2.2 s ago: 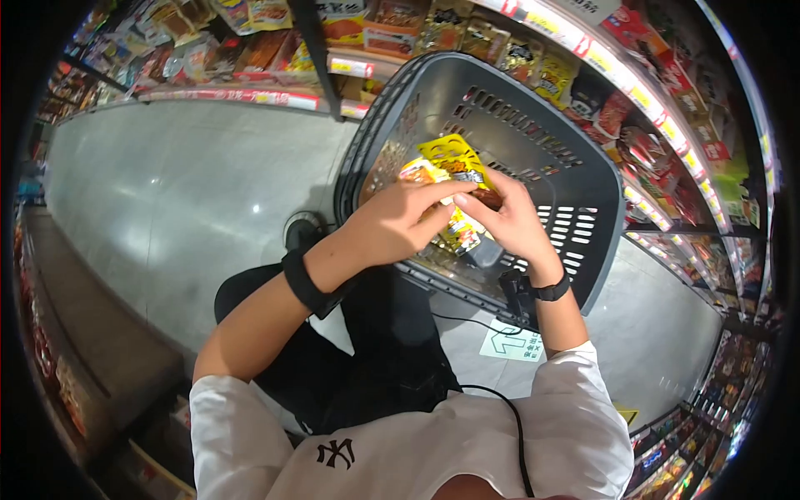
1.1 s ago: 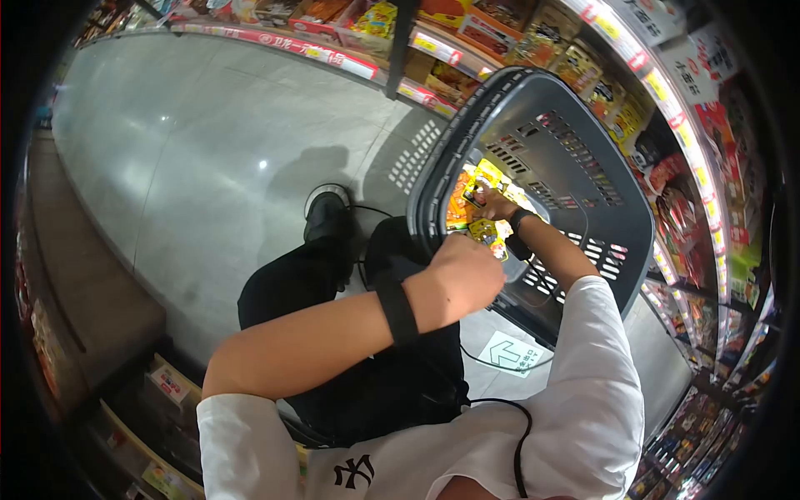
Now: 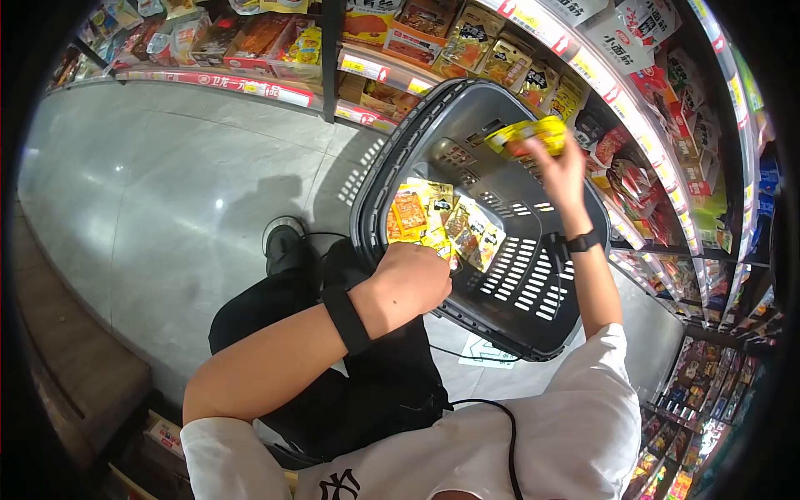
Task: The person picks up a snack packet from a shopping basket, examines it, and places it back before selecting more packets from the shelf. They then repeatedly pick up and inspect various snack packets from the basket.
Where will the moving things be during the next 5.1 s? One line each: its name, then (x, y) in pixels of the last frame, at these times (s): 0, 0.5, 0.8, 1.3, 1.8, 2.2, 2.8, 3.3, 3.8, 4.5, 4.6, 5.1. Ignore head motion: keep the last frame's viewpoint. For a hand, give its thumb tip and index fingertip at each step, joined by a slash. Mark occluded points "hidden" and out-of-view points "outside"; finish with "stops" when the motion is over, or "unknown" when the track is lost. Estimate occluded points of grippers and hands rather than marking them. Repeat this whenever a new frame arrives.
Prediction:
gray plastic shopping basket: (481, 219) (471, 218) (463, 224) (472, 215) (464, 217) (469, 214) (459, 211) (504, 218) stops
yellow tiger-stripe snack packet: (528, 137) (580, 109) (574, 104) (577, 109) (565, 107) stops
yellow tiger-stripe snack packet: (436, 242) (436, 242) (436, 242) (436, 242) (436, 242) (436, 242) (430, 231) (478, 212) (495, 199) (484, 209) stops
left hand: (447, 285)/(422, 283) (445, 287)/(429, 288) (431, 296)/(431, 294) (453, 285)/(428, 291) (453, 286)/(427, 291) (452, 285)/(428, 292) (450, 284)/(427, 282) (475, 234)/(456, 235) (476, 229)/(470, 189) (466, 218)/(467, 210) stops
right hand: (529, 141)/(537, 129) (580, 113)/(593, 112) (577, 104)/(588, 96) (576, 115)/(590, 109) (560, 111)/(561, 101) (439, 227)/(434, 214) (449, 245)/(447, 235) (490, 227)/(485, 204) (495, 207)/(485, 197) (491, 215)/(485, 202) stops

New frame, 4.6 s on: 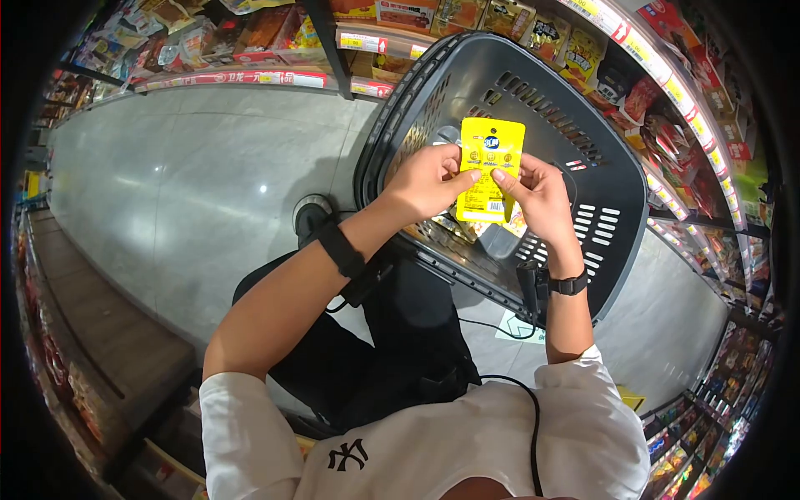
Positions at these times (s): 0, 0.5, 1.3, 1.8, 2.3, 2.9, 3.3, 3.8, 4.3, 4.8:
yellow tiger-stripe snack packet: (490, 170) (490, 175) (492, 176) (494, 176) (497, 190) (511, 189) stops
left hand: (475, 179)/(479, 169) (471, 182)/(476, 170) (470, 183)/(479, 172) (470, 184)/(477, 173) (473, 193)/(482, 182) (488, 214)/(492, 205) (480, 208)/(485, 203) (482, 211)/(488, 206) (479, 206)/(485, 202) (480, 204)/(485, 199)
right hand: (495, 176)/(490, 163) (494, 178)/(489, 167) (494, 180)/(488, 169) (501, 175)/(504, 184) (499, 172)/(495, 170) (508, 167)/(503, 163) (506, 170)/(499, 169) stops

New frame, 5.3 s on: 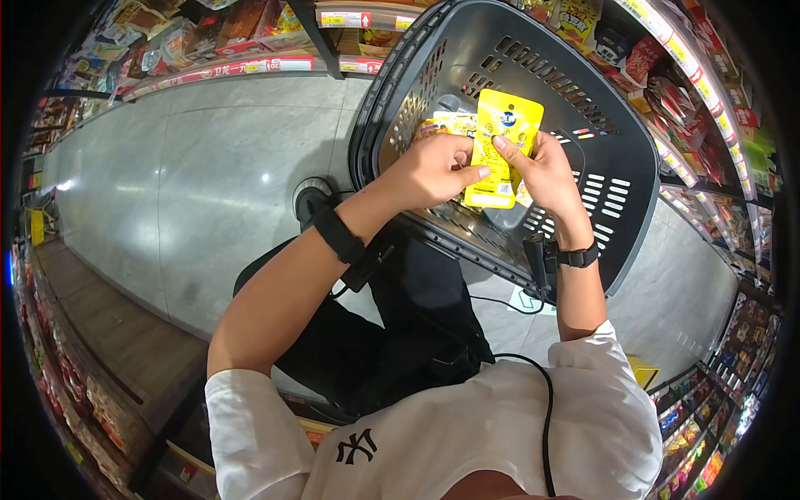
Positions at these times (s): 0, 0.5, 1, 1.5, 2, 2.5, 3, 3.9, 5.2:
yellow tiger-stripe snack packet: (502, 149) (501, 143) (502, 143) (503, 142) (492, 121) (491, 112) (495, 112) (498, 128) (489, 136)
left hand: (482, 175)/(488, 168) (477, 170)/(480, 163) (482, 168)/(480, 164) (478, 169)/(482, 161) (479, 150)/(484, 140) (481, 162)/(483, 149) (477, 160)/(485, 144) (489, 168)/(495, 157) (482, 156)/(479, 143)
right hand: (496, 142)/(489, 139) (495, 148)/(488, 142) (496, 146)/(490, 141) (494, 151)/(488, 142) (494, 154)/(488, 143) (490, 166)/(486, 155) (488, 166)/(484, 164) (497, 167)/(490, 161) (495, 160)/(508, 121)

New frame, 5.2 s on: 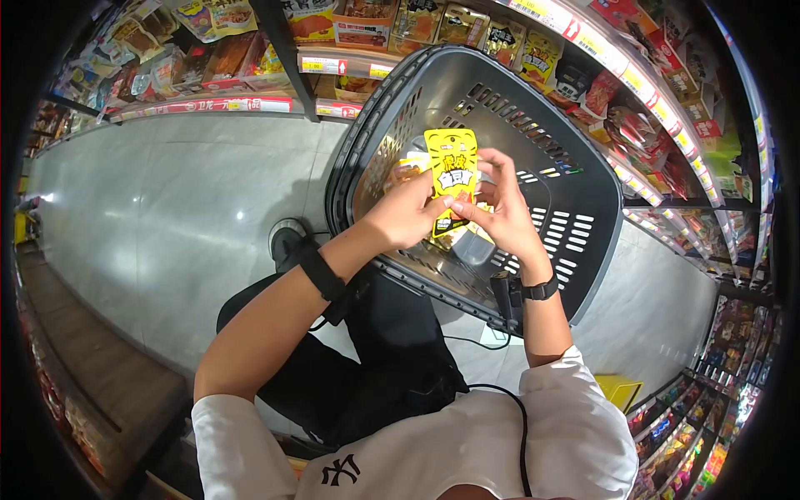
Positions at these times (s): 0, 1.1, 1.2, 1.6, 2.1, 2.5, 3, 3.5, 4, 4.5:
gray plastic shopping basket: (479, 187) (457, 201) (451, 204) (457, 202) (454, 197) (462, 194) (479, 195) stops
yellow tiger-stripe snack packet: (452, 180) (541, 62) stops
orange spicy-strip snack packet: hidden (389, 195) (389, 195) (389, 195) (413, 195) (413, 178) (443, 151) (459, 158) stops
left hand: (446, 199)/(444, 186) (440, 264)/(427, 251) (439, 264)/(426, 252) (439, 262)/(430, 251) (439, 261)/(422, 258) (448, 227)/(426, 219) (444, 172)/(447, 157) (451, 184)/(457, 169) (448, 194)/(455, 184) (460, 203)/(468, 196)
right hand: (457, 202)/(469, 165) (545, 54)/(562, 46) (546, 53)/(566, 46) (433, 175)/(432, 165) (404, 217)/(429, 185) (439, 204)/(456, 168) (470, 183)/(470, 167) (473, 185)/(468, 183) (468, 198)/(463, 199) (478, 196)/(472, 201)

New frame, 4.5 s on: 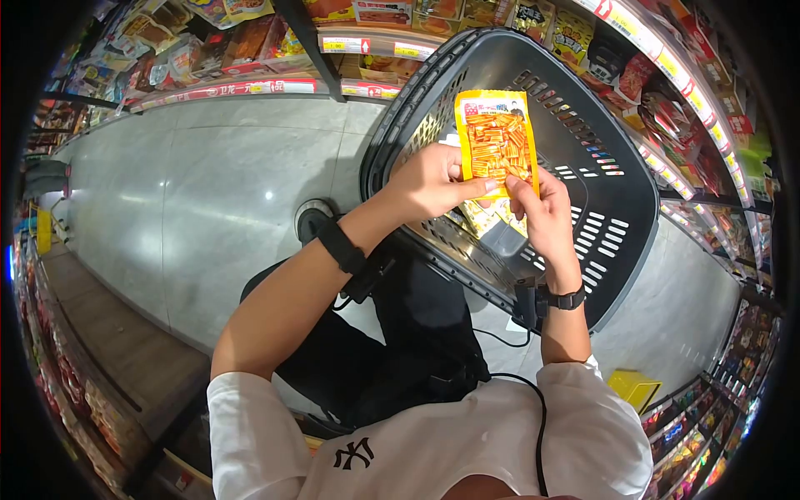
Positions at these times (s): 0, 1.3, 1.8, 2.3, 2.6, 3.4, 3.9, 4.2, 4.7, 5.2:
orange spicy-strip snack packet: (496, 144) (481, 154) (485, 156) (485, 156) (484, 156) (483, 157) (509, 180) (504, 176) (377, 4) outside
left hand: (492, 187)/(501, 179) (471, 166)/(476, 145) (470, 164)/(479, 142) (470, 165)/(479, 143) (472, 160)/(480, 146) (468, 151)/(479, 145) (506, 179)/(500, 148) (496, 173)/(486, 142) (356, 11)/(343, 5) outside
right hand: (511, 179)/(505, 185) (496, 188)/(508, 180) (516, 170)/(511, 164) (514, 172)/(510, 167) (513, 173)/(509, 168) (513, 172)/(509, 168) (506, 180)/(497, 161) (500, 195)/(492, 176) (483, 198)/(470, 196) (489, 215)/(482, 204)

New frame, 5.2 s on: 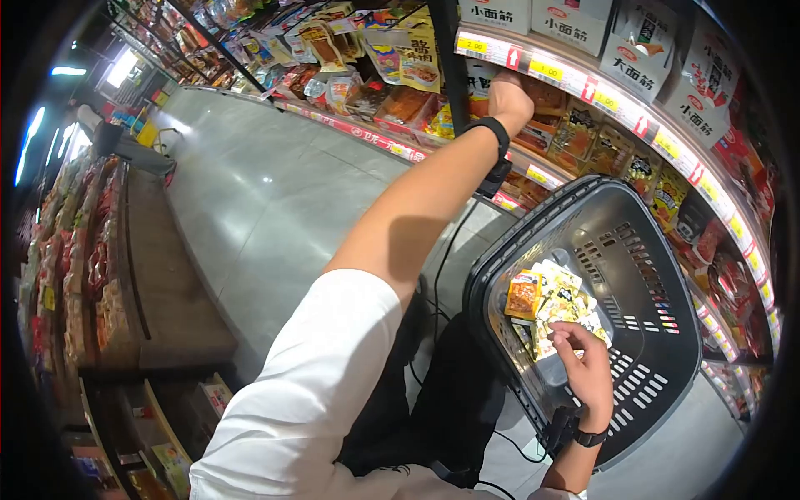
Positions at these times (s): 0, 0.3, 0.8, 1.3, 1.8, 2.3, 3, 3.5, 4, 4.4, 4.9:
gray plastic shopping basket: (584, 312) (584, 312) (584, 312) (578, 327) (566, 323) (563, 343) (589, 348) stops
orange spicy-strip snack packet: (524, 295) (524, 295) (524, 295) (524, 295) (539, 324) (554, 295) (566, 304) (572, 308) (571, 300) (564, 293) (561, 288)
left hand: (521, 93)/(519, 85) (524, 105)/(522, 97) (557, 207)/(562, 172) (529, 393)/(529, 373) (497, 393)/(505, 384) (531, 392)/(503, 382) (565, 303)/(571, 303) (566, 307)/(573, 299) (564, 301)/(572, 288) (558, 288)/(563, 282) (556, 285)/(559, 280)
right hand: (558, 338)/(555, 329) (554, 338)/(552, 330) (593, 314)/(584, 307) (590, 272)/(581, 271) (515, 313)/(531, 311) (556, 311)/(568, 300) (560, 352)/(590, 329) (581, 345)/(581, 340) (583, 338)/(583, 335) (573, 331)/(572, 327) (566, 325)/(566, 319)

